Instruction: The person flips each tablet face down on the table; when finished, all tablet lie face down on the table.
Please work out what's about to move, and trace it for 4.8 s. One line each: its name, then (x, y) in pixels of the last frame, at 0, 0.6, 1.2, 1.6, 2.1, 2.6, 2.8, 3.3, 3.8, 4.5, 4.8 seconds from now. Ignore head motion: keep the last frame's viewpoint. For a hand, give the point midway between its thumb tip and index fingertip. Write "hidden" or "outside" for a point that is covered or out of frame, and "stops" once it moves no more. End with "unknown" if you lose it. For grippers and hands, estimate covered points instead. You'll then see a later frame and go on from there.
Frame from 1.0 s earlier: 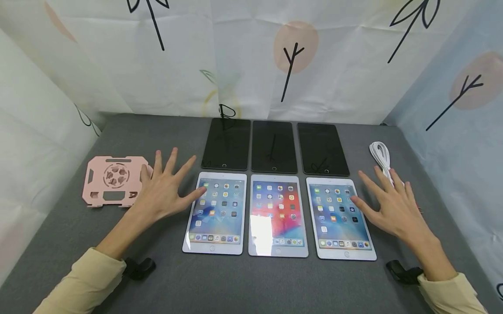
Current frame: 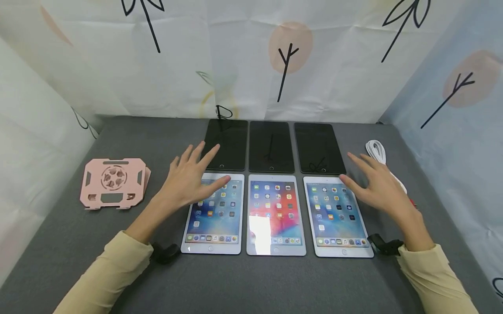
left hand: (221, 163) (258, 152) (282, 147) (291, 149) (302, 156) (304, 158) stops
right hand: (345, 166) (336, 158) (334, 154) (335, 155) (335, 159) (335, 162) (334, 162) (335, 162) (334, 158) (336, 153) (337, 150)

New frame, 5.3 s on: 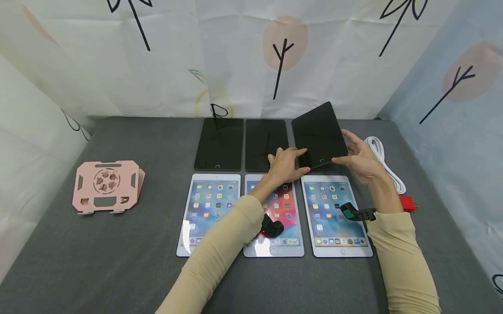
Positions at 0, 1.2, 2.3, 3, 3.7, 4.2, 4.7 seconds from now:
black tablet with gray back: (319, 137) (327, 133) (320, 130) (309, 127) (305, 132) stops
left hand: (309, 158) (320, 157) (315, 136) (312, 129) (305, 131) (297, 135) (291, 138)
right hand: (336, 142) (339, 136) (327, 134) (314, 156) (311, 160) (313, 160) (323, 153)

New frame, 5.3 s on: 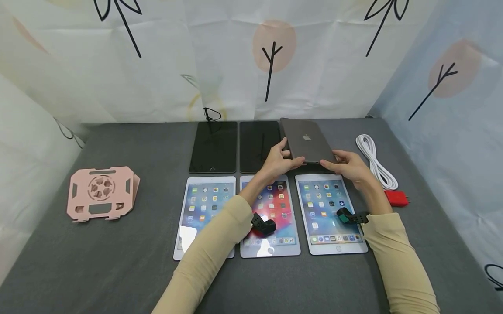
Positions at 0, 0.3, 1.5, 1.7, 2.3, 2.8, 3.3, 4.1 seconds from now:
left hand: (294, 147) (295, 148) (294, 155) (294, 156) (294, 156) (294, 157) (268, 158) (241, 159)
right hand: (328, 155) (328, 156) (327, 159) (326, 159) (326, 159) (313, 157) (289, 156) (280, 161)

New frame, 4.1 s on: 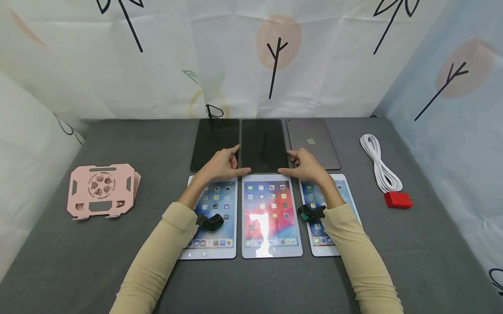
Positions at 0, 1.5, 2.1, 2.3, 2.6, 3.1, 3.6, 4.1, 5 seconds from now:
black tablet with gray back: (264, 146) (264, 142) (267, 139) (269, 139) (274, 136) (285, 132) (289, 130) stops
left hand: (243, 157) (245, 159) (248, 159) (251, 159) (257, 159) (272, 159) (281, 159) (284, 159) (280, 146)
right hand: (283, 161) (283, 154) (285, 147) (288, 147) (291, 142) (301, 138) (301, 135) (300, 134) (296, 133)

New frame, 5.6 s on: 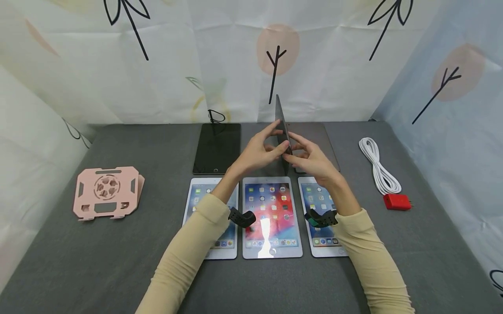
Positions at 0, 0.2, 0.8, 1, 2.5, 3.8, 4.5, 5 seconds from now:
black tablet with gray back: (283, 131) (282, 132) (278, 135) (278, 136) (266, 142) (265, 148) stops
left hand: (283, 132) (283, 132) (277, 136) (276, 137) (253, 150) (247, 160) stops
right hand: (286, 143) (285, 150) (282, 166) stops

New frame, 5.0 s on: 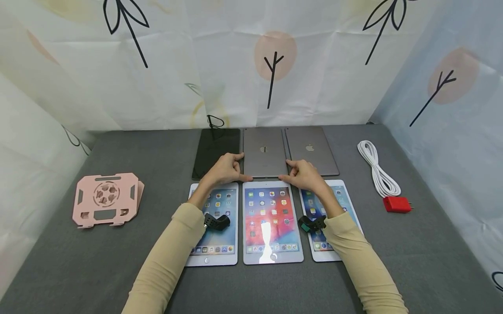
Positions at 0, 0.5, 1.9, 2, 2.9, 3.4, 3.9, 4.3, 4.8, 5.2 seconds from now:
black tablet with gray back: (217, 154) (217, 154) (217, 153) (217, 153) (217, 151) (222, 145) (231, 142) (236, 140) (234, 139) (231, 138)
left hand: (248, 167) (246, 167) (194, 167) (195, 167) (198, 168) (206, 167) (218, 167) (225, 167) stops
right hand: (282, 170) (281, 168) (234, 170) (234, 171) (231, 164) (234, 155) (241, 150) (240, 147) (235, 146) (228, 147)

